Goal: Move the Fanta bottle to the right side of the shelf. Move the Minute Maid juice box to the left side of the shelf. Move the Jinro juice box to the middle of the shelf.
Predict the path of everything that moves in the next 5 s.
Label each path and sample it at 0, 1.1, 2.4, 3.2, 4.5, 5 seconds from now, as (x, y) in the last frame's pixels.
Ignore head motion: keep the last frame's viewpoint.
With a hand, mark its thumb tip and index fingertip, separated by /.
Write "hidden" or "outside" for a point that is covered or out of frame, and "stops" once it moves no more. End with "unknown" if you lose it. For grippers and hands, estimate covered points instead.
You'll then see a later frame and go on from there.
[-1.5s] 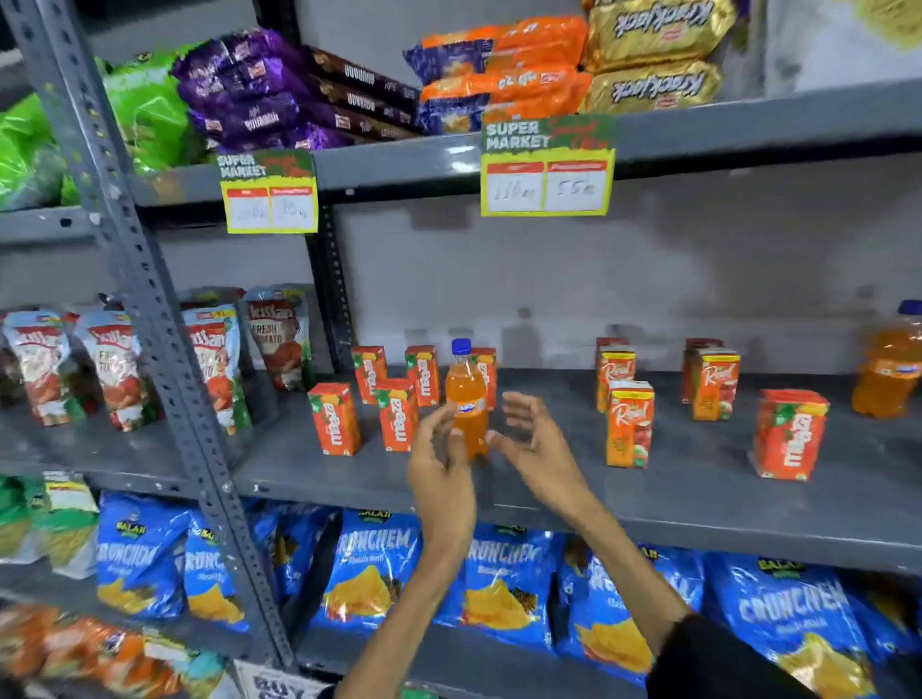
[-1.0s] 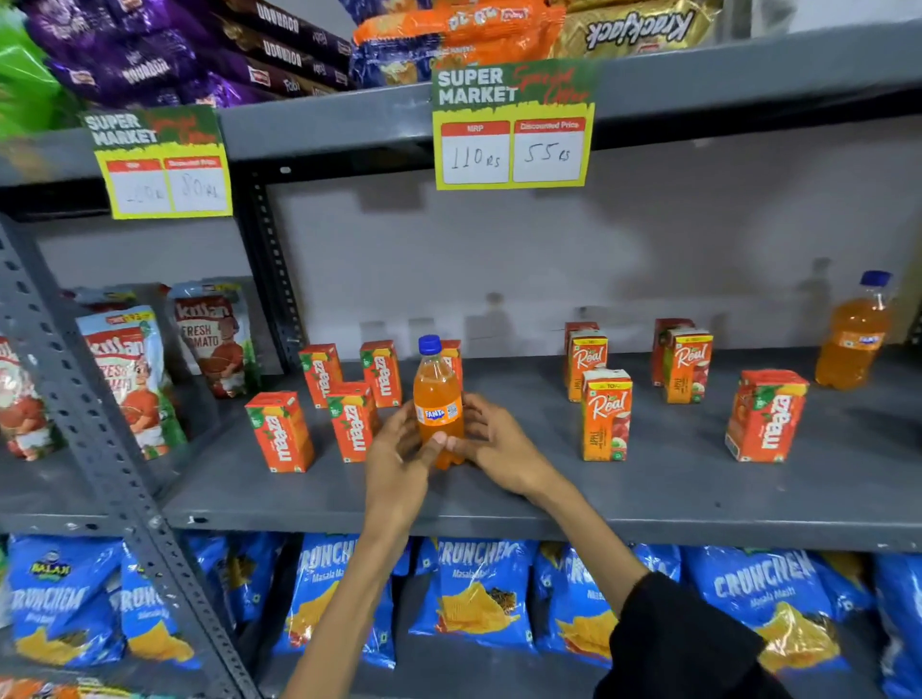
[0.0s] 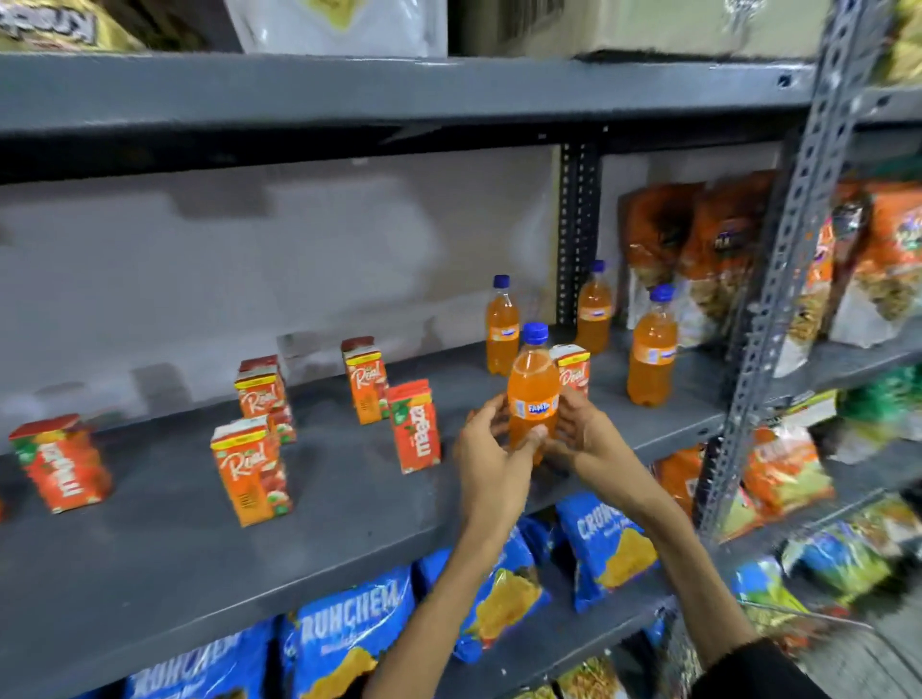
orange Fanta bottle with blue cap: (533, 396) (507, 379) stops
red Maaza juice box: (415, 427) (415, 427) (30, 546) (6, 555) stops
orange Real juice box: (572, 373) (572, 373) hidden hidden (573, 386) (451, 423)
left hand: (537, 433)/(518, 397) (511, 439)/(499, 422) outside outside (588, 423)/(581, 393) (440, 457)/(430, 433)
right hand: (534, 443)/(531, 393) (545, 432)/(537, 416) (25, 589)/(23, 526) (71, 579)/(89, 519) (585, 404)/(581, 375) (473, 439)/(465, 401)

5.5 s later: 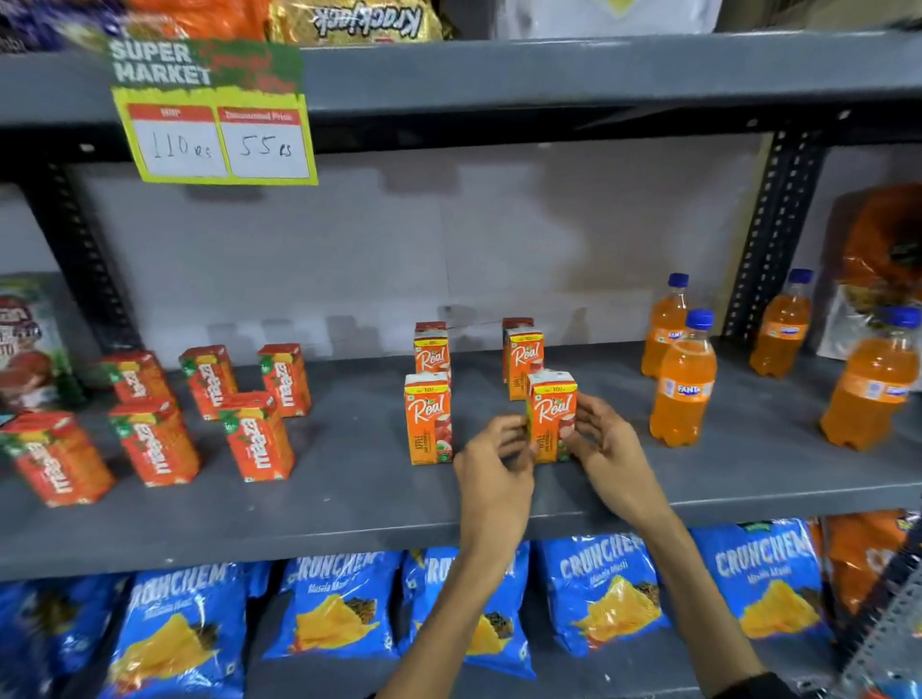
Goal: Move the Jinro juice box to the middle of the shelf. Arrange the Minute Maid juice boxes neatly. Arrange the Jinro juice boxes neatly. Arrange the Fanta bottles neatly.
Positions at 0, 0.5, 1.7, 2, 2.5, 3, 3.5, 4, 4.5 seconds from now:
red Maaza juice box: (256, 437) (256, 437) (255, 434) (237, 438) stops
red Maaza juice box: (156, 441) (156, 441) (172, 439) (175, 440) (174, 439) (163, 443) stops
left hand: (535, 447)/(531, 420) (470, 482)/(463, 454) (172, 462)/(134, 441) (171, 463)/(139, 444) (177, 469)/(113, 442) (414, 474)/(374, 447) (458, 446)/(409, 435) (463, 445)/(410, 430) (608, 452)/(597, 426)
right hand: (560, 434)/(563, 398) (556, 442)/(582, 404) (219, 471)/(271, 443) (202, 470)/(258, 452) (200, 476)/(265, 449) (478, 456)/(508, 445) (523, 443)/(570, 429) (514, 441)/(564, 432) (673, 416)/(698, 402)

